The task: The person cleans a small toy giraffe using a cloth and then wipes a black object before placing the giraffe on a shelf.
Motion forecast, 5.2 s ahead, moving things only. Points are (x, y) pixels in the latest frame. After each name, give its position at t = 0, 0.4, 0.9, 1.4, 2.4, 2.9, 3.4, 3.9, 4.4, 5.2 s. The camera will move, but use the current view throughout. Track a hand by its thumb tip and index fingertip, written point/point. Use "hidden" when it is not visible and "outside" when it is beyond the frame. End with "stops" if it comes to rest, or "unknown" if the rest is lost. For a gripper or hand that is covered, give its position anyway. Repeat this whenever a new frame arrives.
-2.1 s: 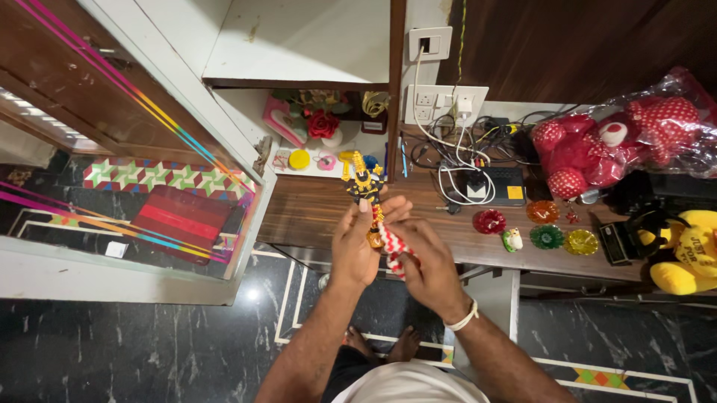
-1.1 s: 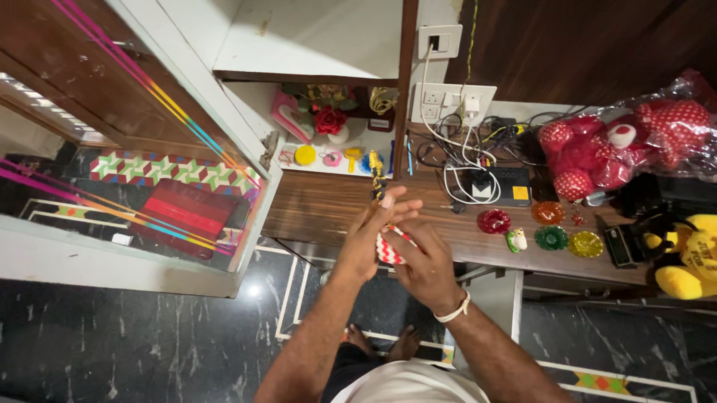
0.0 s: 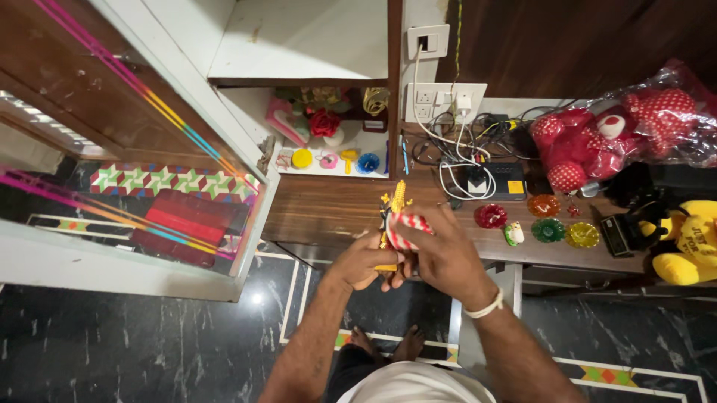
gold and black figurine: (392, 224) (390, 225) (399, 235) (396, 225) (388, 209) (389, 211) (390, 209) (386, 199) (382, 197) (363, 195)
red and white zigzag cloth: (406, 229) (393, 227) (422, 211) (425, 213) (436, 212) (413, 211) (408, 213) (395, 212) (391, 215) (384, 225)
left hand: (402, 255)/(409, 259) (396, 268)/(405, 268) (404, 267)/(422, 252) (402, 257)/(416, 250) (374, 196)/(413, 225) (366, 199)/(409, 215) (369, 201)/(408, 209) (361, 191)/(411, 194) (355, 188)/(416, 188) (330, 188)/(398, 180)
right hand: (420, 245)/(395, 223) (394, 258)/(378, 222) (434, 227)/(416, 197) (432, 234)/(415, 212) (445, 222)/(434, 191) (421, 224)/(410, 196) (412, 213)/(407, 194) (406, 226)/(396, 203) (407, 235)/(393, 217) (394, 241)/(382, 214)

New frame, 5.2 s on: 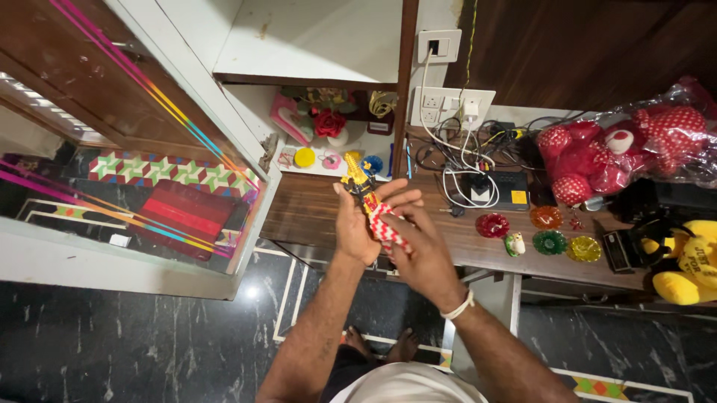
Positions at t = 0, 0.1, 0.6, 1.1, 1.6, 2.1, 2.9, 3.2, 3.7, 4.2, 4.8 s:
gold and black figurine: (366, 196) (363, 197) (367, 192) (369, 181) (330, 144) (262, 31) outside outside outside outside hidden
red and white zigzag cloth: (387, 228) (386, 234) (404, 243) (413, 225) (399, 234) (380, 190) (386, 190) (385, 190) (384, 199) (366, 200) (388, 236)
left hand: (332, 187)/(403, 182) (328, 187)/(399, 182) (339, 181)/(399, 181) (354, 174)/(381, 185) (336, 149)/(347, 149) (279, 42)/(293, 43) outside outside outside (305, 8)/outside (404, 179)/(413, 172)
right hand: (396, 245)/(385, 217) (393, 251)/(384, 223) (404, 238)/(398, 221) (412, 218)/(414, 203) (391, 222)/(388, 218) (389, 168)/(384, 161) (372, 190)/(383, 179) (373, 187)/(378, 178) (373, 197)/(383, 186) (373, 182)/(377, 175) (395, 229)/(397, 213)

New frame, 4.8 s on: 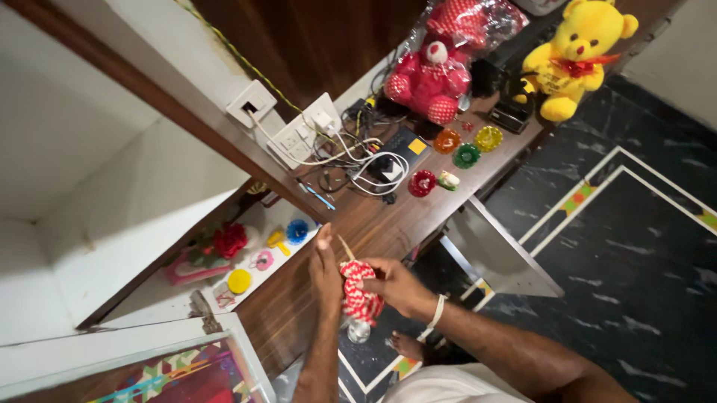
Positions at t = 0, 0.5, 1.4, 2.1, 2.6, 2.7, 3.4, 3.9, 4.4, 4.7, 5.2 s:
red and white zigzag cloth: (360, 291) (399, 247) (432, 223) (432, 208) (402, 196) (390, 212) (422, 261) (418, 279) (428, 262) (397, 252) (417, 225)
small black figurine: (385, 166) (385, 166) (393, 150) (375, 185) (356, 218) (356, 223) (361, 236) (372, 233) (361, 236) (365, 228) (380, 230)
left hand: (327, 241)/(327, 224) (380, 207)/(383, 202) (389, 158)/(386, 147) (368, 187)/(369, 177) (347, 228)/(354, 217) (345, 231)/(351, 222) (346, 244)/(364, 230) (353, 243)/(375, 225) (350, 249)/(363, 233) (361, 240)/(368, 231) (367, 237)/(372, 229)
right hand: (359, 282)/(348, 267) (401, 243)/(397, 221) (438, 219)/(432, 210) (432, 194)/(424, 183) (403, 192)/(397, 166) (394, 204)/(386, 189) (409, 242)/(402, 209) (405, 267)/(382, 241) (424, 235)/(417, 225) (407, 248)/(404, 234) (414, 211)/(410, 199)

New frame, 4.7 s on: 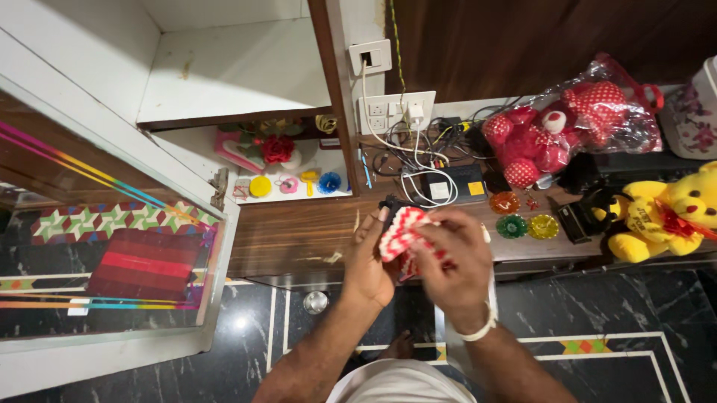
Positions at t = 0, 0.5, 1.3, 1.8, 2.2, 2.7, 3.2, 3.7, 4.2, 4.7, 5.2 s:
red and white zigzag cloth: (406, 237) (438, 228) (446, 240) (453, 233) (437, 230) (424, 220) (417, 240) (441, 226) (476, 255) (448, 313) (406, 334)
small black figurine: (391, 209) (402, 218) (411, 222) (421, 213) (408, 203) (411, 203) (415, 214) (416, 215) (477, 263) (434, 308) (391, 320)
left hand: (381, 215)/(391, 213) (387, 215)/(396, 213) (392, 220)/(405, 216) (426, 220)/(415, 201) (419, 212)/(397, 188) (416, 219)/(394, 196) (408, 229)/(405, 209) (408, 231)/(404, 205) (453, 275)/(477, 258) (414, 318)/(419, 300) (371, 335)/(369, 318)
right hand: (416, 241)/(422, 226) (443, 215)/(447, 202) (460, 249)/(467, 233) (459, 245)/(468, 221) (447, 232)/(451, 205) (439, 212)/(435, 194) (420, 215)/(414, 205) (460, 207)/(446, 198) (473, 237)/(464, 230) (491, 282)/(464, 274) (426, 307)/(404, 282)

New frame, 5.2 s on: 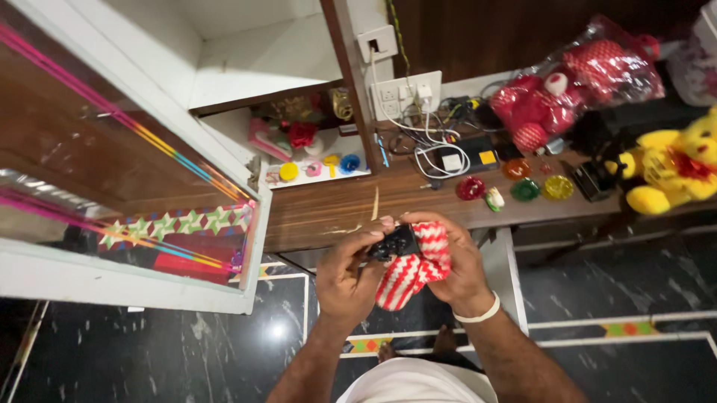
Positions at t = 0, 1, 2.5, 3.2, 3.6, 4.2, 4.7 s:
red and white zigzag cloth: (414, 263) (434, 237) (403, 210) (403, 211) (397, 216) (396, 218) (396, 222)
small black figurine: (397, 242) (428, 207) (372, 185) (366, 189) (361, 191) (359, 193) (356, 195)
left hand: (381, 259)/(376, 236) (416, 220)/(418, 197) (383, 203)/(360, 178) (378, 206)/(353, 183) (378, 209)/(352, 185) (377, 210)/(350, 187) (368, 213)/(343, 188)
right hand: (430, 237)/(411, 219) (449, 211)/(430, 190) (408, 200)/(403, 169) (403, 208)/(393, 174) (398, 214)/(384, 181) (395, 215)/(382, 179) (399, 221)/(388, 189)

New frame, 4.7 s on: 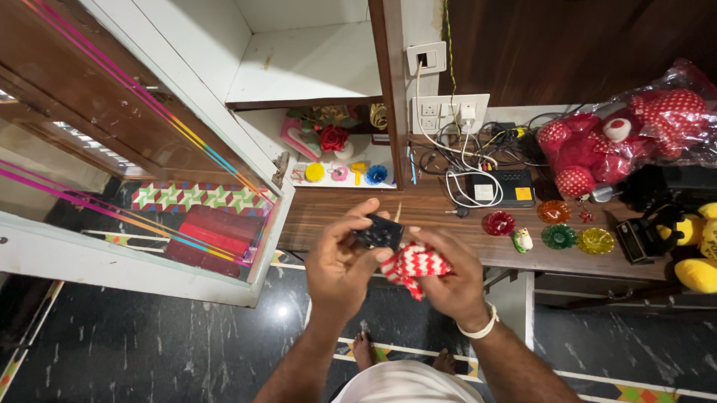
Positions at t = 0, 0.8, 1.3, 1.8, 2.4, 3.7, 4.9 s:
red and white zigzag cloth: (416, 265) (422, 245) (410, 241) (387, 239) (385, 249) (378, 253) (388, 239)
small black figurine: (380, 233) (367, 228) (364, 226) (354, 225) (351, 220) (354, 220) (358, 231)
left hand: (389, 253)/(367, 223) (353, 233)/(364, 204) (339, 220)/(370, 198) (328, 221)/(360, 196) (323, 214)/(356, 200) (329, 220)/(358, 196) (357, 238)/(365, 205)
right hand: (420, 263)/(413, 230) (417, 245)/(428, 215) (406, 238)/(411, 222) (394, 255)/(378, 226) (389, 260)/(381, 230) (380, 273)/(363, 241) (399, 249)/(380, 220)

